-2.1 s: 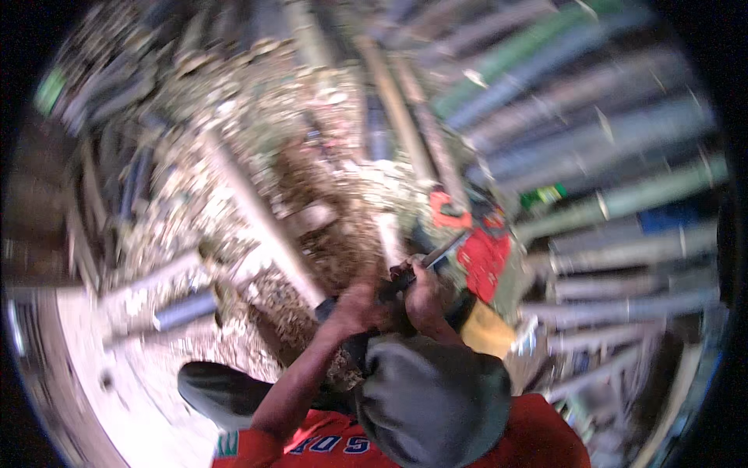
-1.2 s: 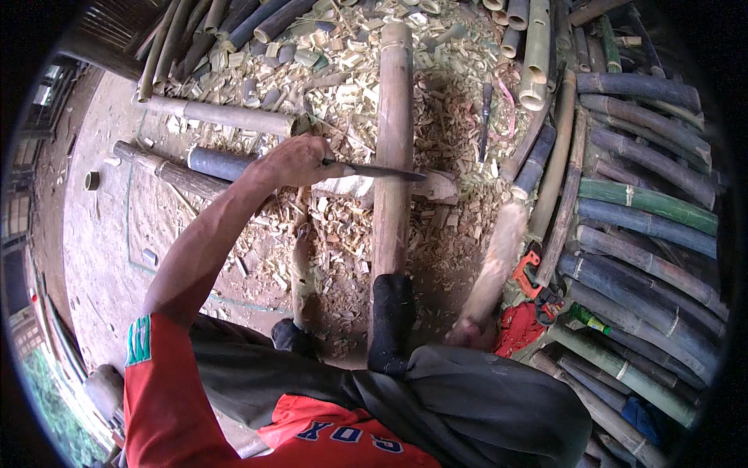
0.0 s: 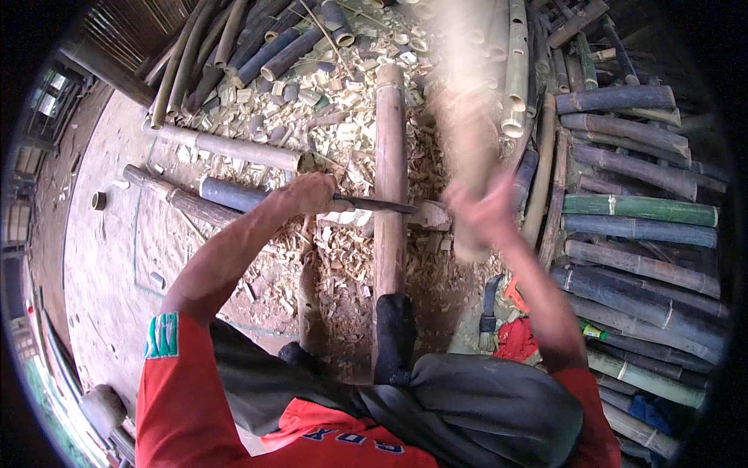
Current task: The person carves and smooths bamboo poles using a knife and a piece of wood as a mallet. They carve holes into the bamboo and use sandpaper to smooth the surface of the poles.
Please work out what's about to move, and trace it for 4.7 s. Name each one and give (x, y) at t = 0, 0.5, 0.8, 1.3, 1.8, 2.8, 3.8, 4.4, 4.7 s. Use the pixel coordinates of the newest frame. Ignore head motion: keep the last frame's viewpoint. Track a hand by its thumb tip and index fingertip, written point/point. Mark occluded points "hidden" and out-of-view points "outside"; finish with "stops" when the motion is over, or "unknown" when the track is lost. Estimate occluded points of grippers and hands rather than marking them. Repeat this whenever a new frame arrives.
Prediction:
straight knife with dark handle: (354, 202) (356, 204) (347, 208) (358, 245) (386, 279) (544, 260) (448, 272) (441, 209) (437, 209)
frayed wooden club mallet: (470, 123) (480, 138) (451, 152) (494, 256) (458, 276) (471, 261) stops
short dark bamboo tube: (525, 179) (525, 179) (525, 179) (525, 179) (525, 179) (529, 200) (402, 231) (439, 247) (435, 239)
left hand: (350, 211)/(321, 197) (353, 213)/(319, 209) (335, 223)/(314, 221) (334, 252)/(328, 236) (368, 305)/(359, 280) (479, 271)/(521, 215) (427, 249)/(407, 220) (474, 282)/(475, 227) (467, 280)/(472, 224)
right hand: (452, 191)/(472, 156) (458, 185)/(476, 148) (464, 207)/(476, 144) (485, 279)/(485, 275) (446, 303)/(471, 284) (527, 252)/(527, 257) (432, 281)/(435, 281) (453, 275)/(461, 265) (461, 275)/(467, 267)

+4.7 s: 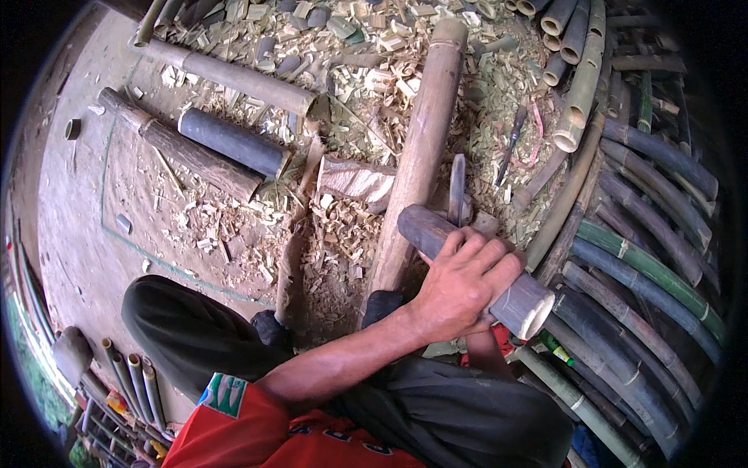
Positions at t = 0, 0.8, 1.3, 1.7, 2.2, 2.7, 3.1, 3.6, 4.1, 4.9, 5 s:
straight knife with dark handle: (457, 193) (588, 285) (426, 256) (359, 231) (356, 234) (353, 227) (355, 225) (349, 221) (357, 219) stops
frayed wooden club mallet: (484, 226) (484, 226) (459, 274) (467, 288) (496, 275) (431, 283) (418, 335) (429, 266) (436, 265) (437, 260) (417, 307)
short dark bamboo tube: (475, 270) (542, 238) (526, 301) stops
left hand: (485, 312)/(517, 262) (538, 262)/(520, 211) (388, 277)/(390, 249) (326, 239)/(320, 221) (320, 239)/(317, 224) (308, 225)/(311, 220) (311, 221)/(312, 214) (305, 222)/(307, 213) (315, 216)/(317, 206) (317, 212)/(325, 194) (323, 220)/(329, 199)
right hand: (463, 272)/(471, 265) (590, 277)/(582, 272) (434, 300)/(465, 290) (445, 315)/(453, 304) (475, 314)/(490, 285) (464, 288)/(455, 259) (458, 293)/(446, 288) (462, 277)/(458, 250) (473, 270)/(466, 245) (470, 277)/(461, 244) (447, 322)/(444, 283)

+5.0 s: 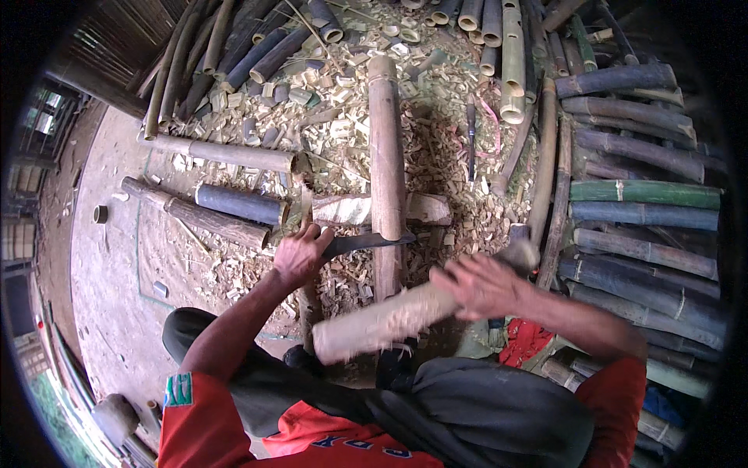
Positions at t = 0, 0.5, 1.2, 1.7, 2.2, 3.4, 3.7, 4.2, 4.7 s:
straight knife with dark handle: (354, 242) (359, 219) (355, 206) (358, 206) (359, 208) (351, 240) (349, 248) (347, 242) (347, 242)
frayed wooden club mallet: (421, 304) (476, 225) (470, 165) (446, 135) (417, 162) (404, 267) (410, 287) (426, 236) (416, 293)
left hand: (326, 253)/(327, 234) (341, 228)/(318, 233) (346, 215)/(311, 211) (349, 214)/(317, 208) (354, 217)/(321, 210) (313, 261)/(307, 259) (311, 254)/(308, 252) (311, 253)/(312, 242) (309, 250)/(311, 237)
right hand: (456, 313)/(437, 274) (478, 287)/(492, 236) (460, 237)/(489, 180) (438, 198)/(457, 152) (416, 220)/(428, 180) (455, 284)/(434, 234) (455, 279)/(423, 250) (455, 239)/(434, 217) (455, 264)/(424, 240)

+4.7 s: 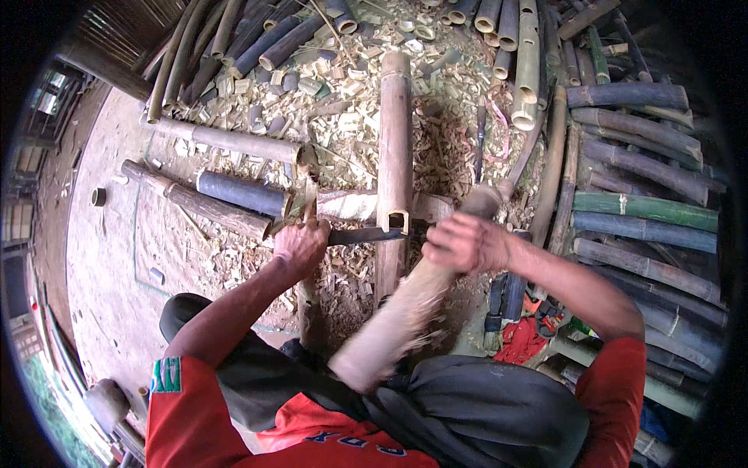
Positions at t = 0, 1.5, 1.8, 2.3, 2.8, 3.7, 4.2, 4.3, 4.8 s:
straight knife with dark handle: (351, 236) (344, 211) (360, 244) (368, 210) (359, 249) (359, 232) (354, 105) (346, 106) (346, 106)
frayed wooden club mallet: (418, 292) (423, 232) (459, 220) (486, 263) (488, 259) (450, 241) (468, 289) (462, 290) (463, 280)
curved carving knife with wrapped handle: (493, 312) (493, 312) (493, 312) (493, 312) (493, 312) (493, 312) (493, 312) (493, 312) (500, 292)
left hand: (312, 242)/(315, 229) (334, 220)/(308, 210) (347, 247)/(324, 240) (359, 219)/(328, 208) (333, 251)/(331, 230) (336, 239)/(334, 227) (342, 137)/(320, 103) (352, 167)/(342, 137) (406, 324)/(409, 315)
right hand: (458, 267)/(431, 241) (430, 269)/(443, 213) (457, 257)/(481, 205) (477, 298)/(502, 254) (477, 298)/(503, 255) (473, 256)/(457, 220) (448, 317)/(471, 298) (465, 306)/(477, 295) (480, 312)/(486, 309)

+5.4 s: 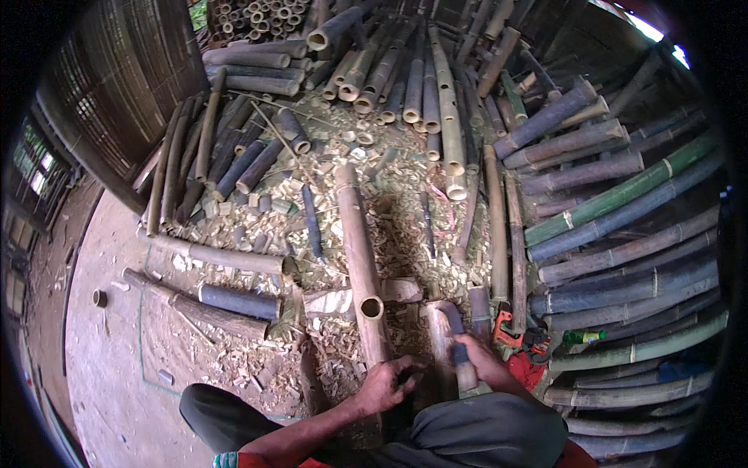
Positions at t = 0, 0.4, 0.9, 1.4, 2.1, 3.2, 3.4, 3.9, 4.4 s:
curved carving knife with wrapped handle: (459, 345) (381, 307) (366, 289) (339, 285) (334, 307) (349, 287) (365, 302) (350, 302) (350, 288)
left hand: (416, 380)/(420, 365) (439, 372)/(468, 329) (432, 326)/(445, 292) (414, 284)/(374, 253) (357, 395)/(339, 361) (322, 360)/(317, 351) (363, 387)/(349, 379) (361, 386)/(346, 387) (340, 365)/(327, 360)
right hand: (455, 339)/(446, 344) (393, 321)/(380, 321) (416, 313)/(415, 307) (404, 286)/(401, 282) (376, 333)/(363, 346) (368, 329)/(352, 335) (374, 330)/(366, 342) (356, 331)/(354, 341) (355, 328)/(347, 334)

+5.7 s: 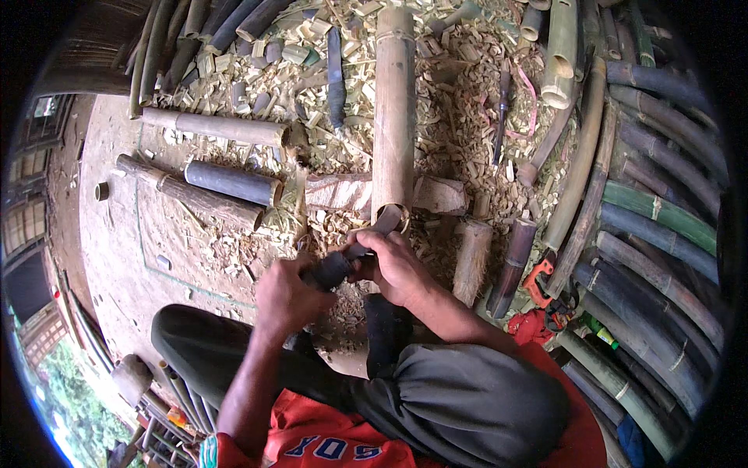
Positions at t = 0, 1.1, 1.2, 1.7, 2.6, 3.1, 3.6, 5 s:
short dark bamboo tube: (511, 268) (511, 268) (511, 268) (511, 268) (511, 268) (517, 256) (401, 244) (404, 272)
curved carving knife with wrapped handle: (354, 250) (391, 209) (378, 215) (412, 221) (468, 148) (454, 135) (454, 135) hidden
left hand: (332, 297)/(317, 279) (460, 221)/(483, 166) (447, 207)/(446, 142) (469, 266)/(478, 188) (281, 251)/(279, 231) (397, 293)/(401, 268) (401, 253)/(413, 219) (413, 279)/(444, 197)
right hand: (362, 234)/(351, 241) (456, 209)/(455, 184) (439, 196)/(433, 173) (458, 253)/(452, 234) (478, 143)/(495, 125) (491, 288)/(519, 279) (400, 304)/(426, 268) (358, 229)/(378, 133)

